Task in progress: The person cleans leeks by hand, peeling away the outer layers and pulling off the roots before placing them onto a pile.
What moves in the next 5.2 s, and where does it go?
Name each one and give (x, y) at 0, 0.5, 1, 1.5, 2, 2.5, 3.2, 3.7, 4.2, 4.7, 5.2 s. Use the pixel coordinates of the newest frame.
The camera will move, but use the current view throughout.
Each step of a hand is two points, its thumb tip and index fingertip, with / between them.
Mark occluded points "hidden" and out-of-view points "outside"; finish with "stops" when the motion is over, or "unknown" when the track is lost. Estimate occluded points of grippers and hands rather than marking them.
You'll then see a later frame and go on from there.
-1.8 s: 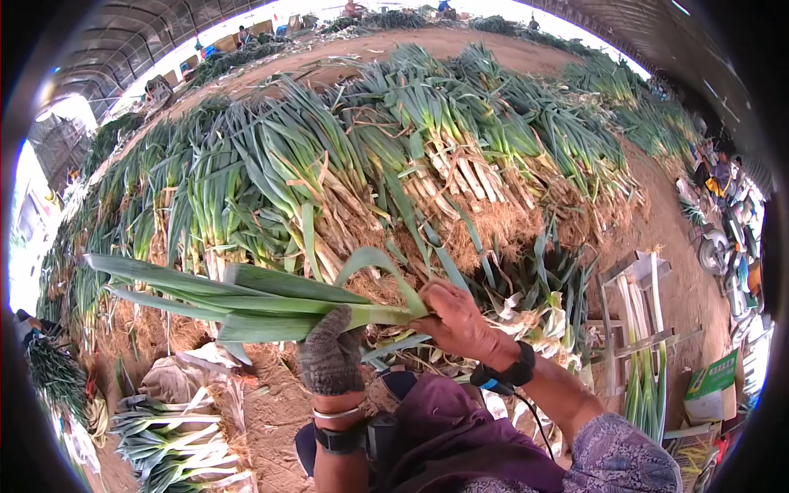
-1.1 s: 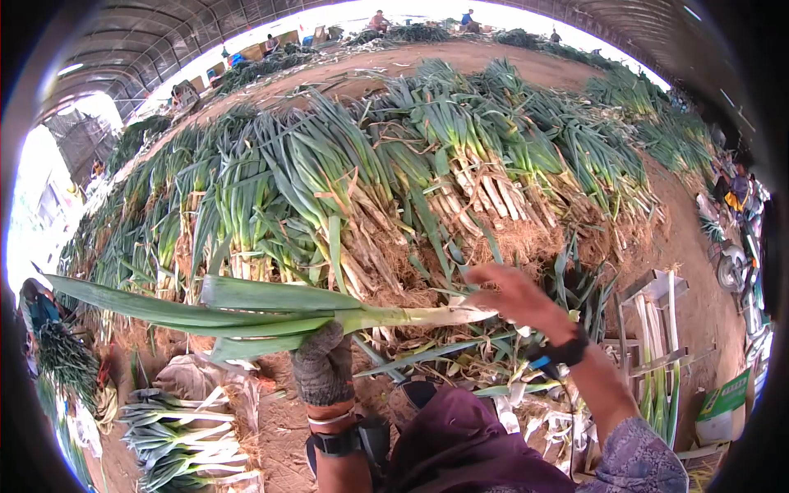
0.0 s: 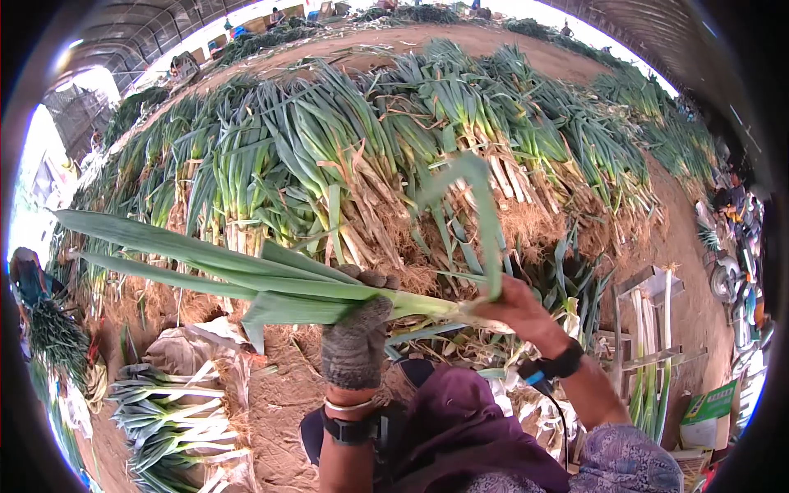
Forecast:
thick leek with green leaves: (335, 293) (329, 294) (318, 308) (315, 336) (317, 348) (325, 357) (320, 351) (321, 335) (295, 333) (286, 334) (268, 329)
left hand: (379, 306)/(353, 271) (346, 302)/(321, 269) (338, 329)/(306, 268) (318, 345)/(315, 306) (252, 354)/(292, 318) (244, 356)/(303, 331) (269, 349)/(309, 314) (259, 360)/(224, 299) (233, 360)/(199, 305) (223, 356)/(191, 306) (208, 355)/(186, 316)
right hand: (477, 312)/(480, 299) (508, 296)/(509, 272) (457, 296)/(457, 294) (465, 309)/(460, 299) (433, 342)/(427, 335) (442, 347)/(423, 342) (441, 295)/(429, 301) (569, 272)/(563, 280) (545, 279)/(542, 268) (486, 277)/(481, 282) (499, 303)/(499, 281)

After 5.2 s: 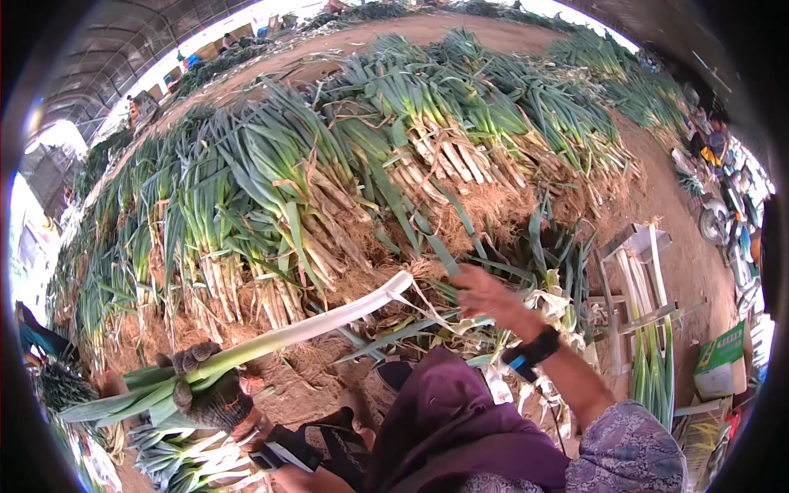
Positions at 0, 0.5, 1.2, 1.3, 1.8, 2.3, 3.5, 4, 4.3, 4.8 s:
thick leek with green leaves: (234, 356) (226, 357) (227, 385) (226, 389) (240, 392) (246, 392) (229, 368) (234, 358) (268, 354) (220, 363)
left hand: (185, 388)/(162, 356) (179, 382)/(174, 369) (175, 417)/(141, 383) (176, 427)/(140, 390) (185, 440)/(142, 396) (187, 437)/(143, 388) (176, 393)/(158, 364) (179, 372)/(182, 363) (210, 358)/(216, 359) (173, 375)/(182, 374)
right hand: (459, 295)/(461, 270) (531, 305)/(531, 293) (370, 334)/(362, 325) (357, 345)/(348, 336) (314, 374)/(310, 362) (319, 375)/(322, 369) (515, 284)/(517, 274) (432, 296)/(436, 246) (471, 255)/(461, 263) (592, 308)/(588, 301)

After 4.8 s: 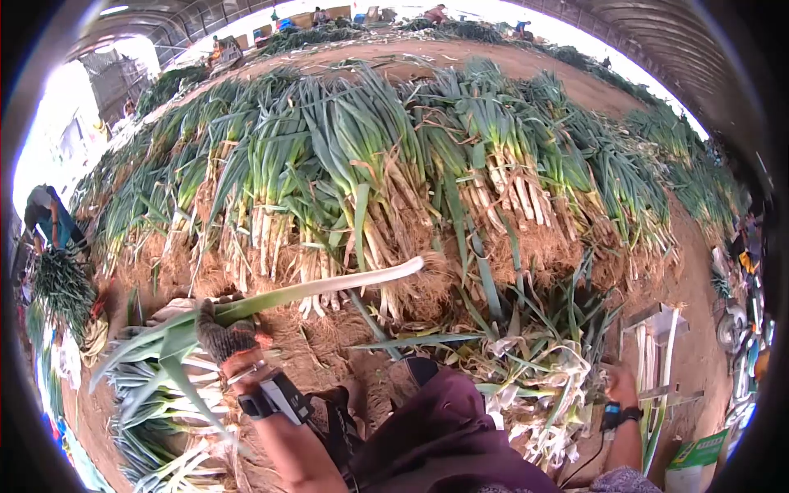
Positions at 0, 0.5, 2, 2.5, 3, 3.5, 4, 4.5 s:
thick leek with green leaves: (244, 308) (264, 303) (276, 289) (238, 378) (240, 354) (135, 371) hidden hidden
left hand: (203, 300)/(212, 302) (214, 303)/(230, 300) (256, 309)/(245, 293) (143, 412)/(148, 386) (142, 380)/(146, 352) (153, 462)/(160, 465) (237, 452)/(241, 451) (229, 284)/(242, 267)
right hand: (606, 367)/(604, 359) (510, 291)/(517, 261) (487, 360)/(491, 351) (459, 314)/(451, 308) (465, 339)/(466, 337) (286, 341)/(280, 324) (519, 389)/(525, 386) (485, 378)/(488, 376)

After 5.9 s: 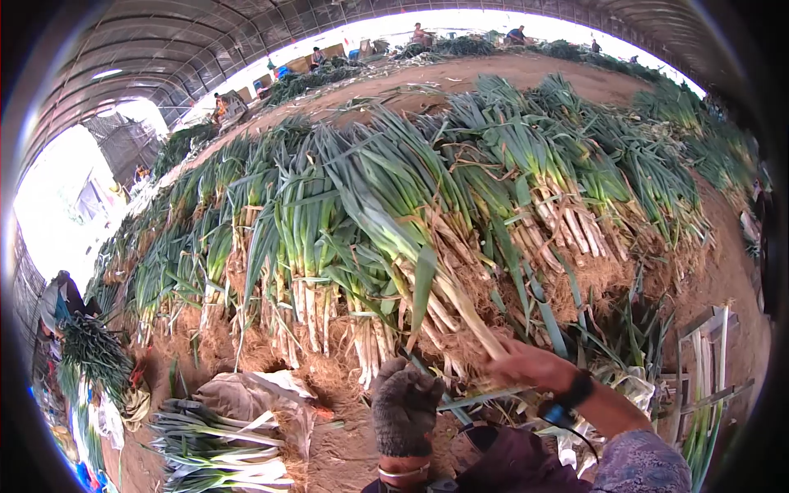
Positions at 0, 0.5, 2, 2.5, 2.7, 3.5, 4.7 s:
slender leek with drooping green leaves: (409, 249) (537, 425) (403, 430) (400, 438) (385, 454) (402, 436) (412, 433)
left hand: (399, 377)/(401, 364) (463, 385)/(463, 373) (356, 439)/(344, 403) (371, 418)/(384, 399) (395, 421)/(409, 399) (407, 412)/(389, 394) (410, 411)/(396, 397)
right hand: (490, 367)/(488, 365) (619, 433)/(622, 418) (610, 346)/(615, 332) (561, 369)/(571, 335) (481, 413)/(475, 386) (446, 429)/(439, 402) (531, 417)/(534, 389)

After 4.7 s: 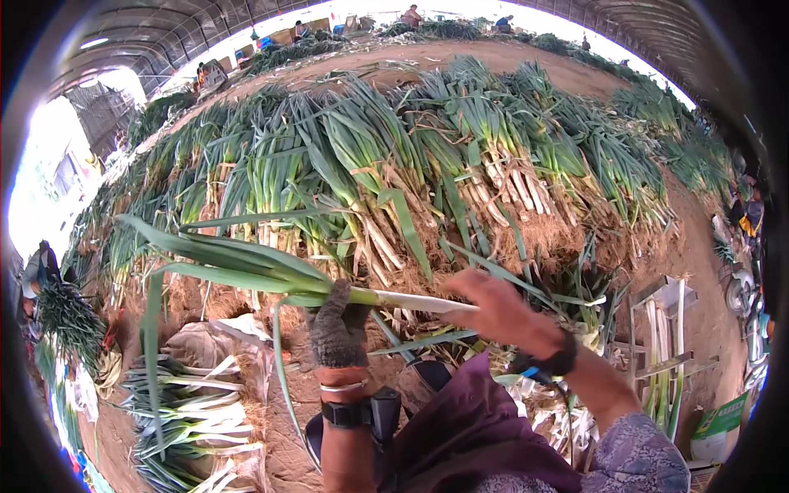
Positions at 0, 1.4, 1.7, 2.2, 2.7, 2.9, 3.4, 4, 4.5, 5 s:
slender leek with drooping green leaves: (335, 292) (335, 299) (336, 301) (346, 302) (353, 305) (354, 300) (342, 295) (320, 300) (309, 312) (291, 319)
left hand: (340, 289)/(331, 282) (333, 297)/(324, 284) (328, 296)/(325, 289) (327, 296)/(333, 292) (336, 298)/(342, 295) (348, 300)/(343, 290) (334, 296)/(329, 291) (269, 301)/(273, 300) (250, 303)/(260, 305) (240, 315)/(236, 292)
right hand: (453, 313)/(454, 285) (390, 305)/(391, 291) (393, 308)/(393, 302) (437, 316)/(444, 305) (411, 311)/(407, 304) (414, 305)/(410, 297) (408, 297)/(414, 290) (573, 251)/(578, 246) (579, 283)/(588, 284) (428, 294)/(429, 284)

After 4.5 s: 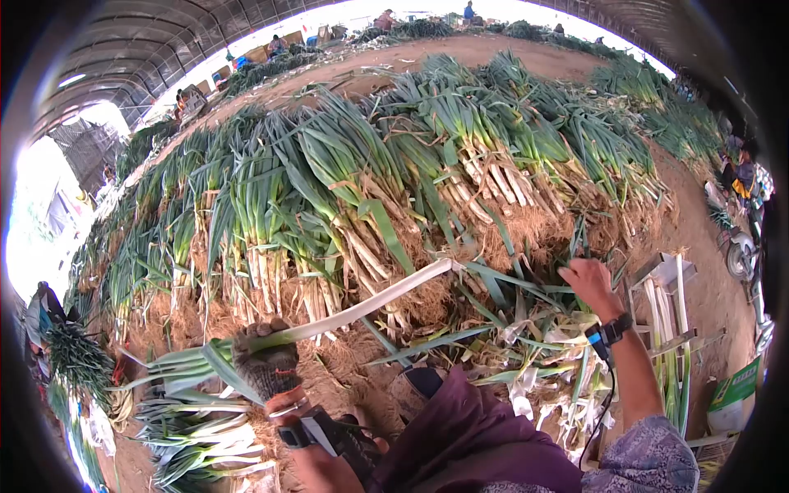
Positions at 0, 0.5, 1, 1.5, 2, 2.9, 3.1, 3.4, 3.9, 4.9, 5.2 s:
slender leek with drooping green leaves: (290, 335) (266, 347) (267, 360) (280, 359) (286, 362) (289, 370) (285, 345) (288, 347) (298, 350) (287, 351) (291, 345)
left hand: (234, 332)/(243, 333) (222, 346)/(217, 325) (222, 366)/(208, 332) (222, 373)/(210, 333) (226, 377)/(213, 334) (234, 387)/(218, 337) (236, 337)/(238, 315) (230, 342)/(235, 330) (241, 355)/(240, 334) (217, 341)/(227, 361) (221, 336)/(232, 356)
right hand: (566, 275)/(576, 275) (394, 311)/(395, 301) (399, 332)/(406, 331) (441, 317)/(451, 308) (444, 344)/(453, 342) (433, 338)/(444, 340) (435, 321)/(444, 325) (427, 316)/(436, 322) (439, 315)/(441, 328) (518, 289)/(521, 268) (445, 327)/(441, 310)

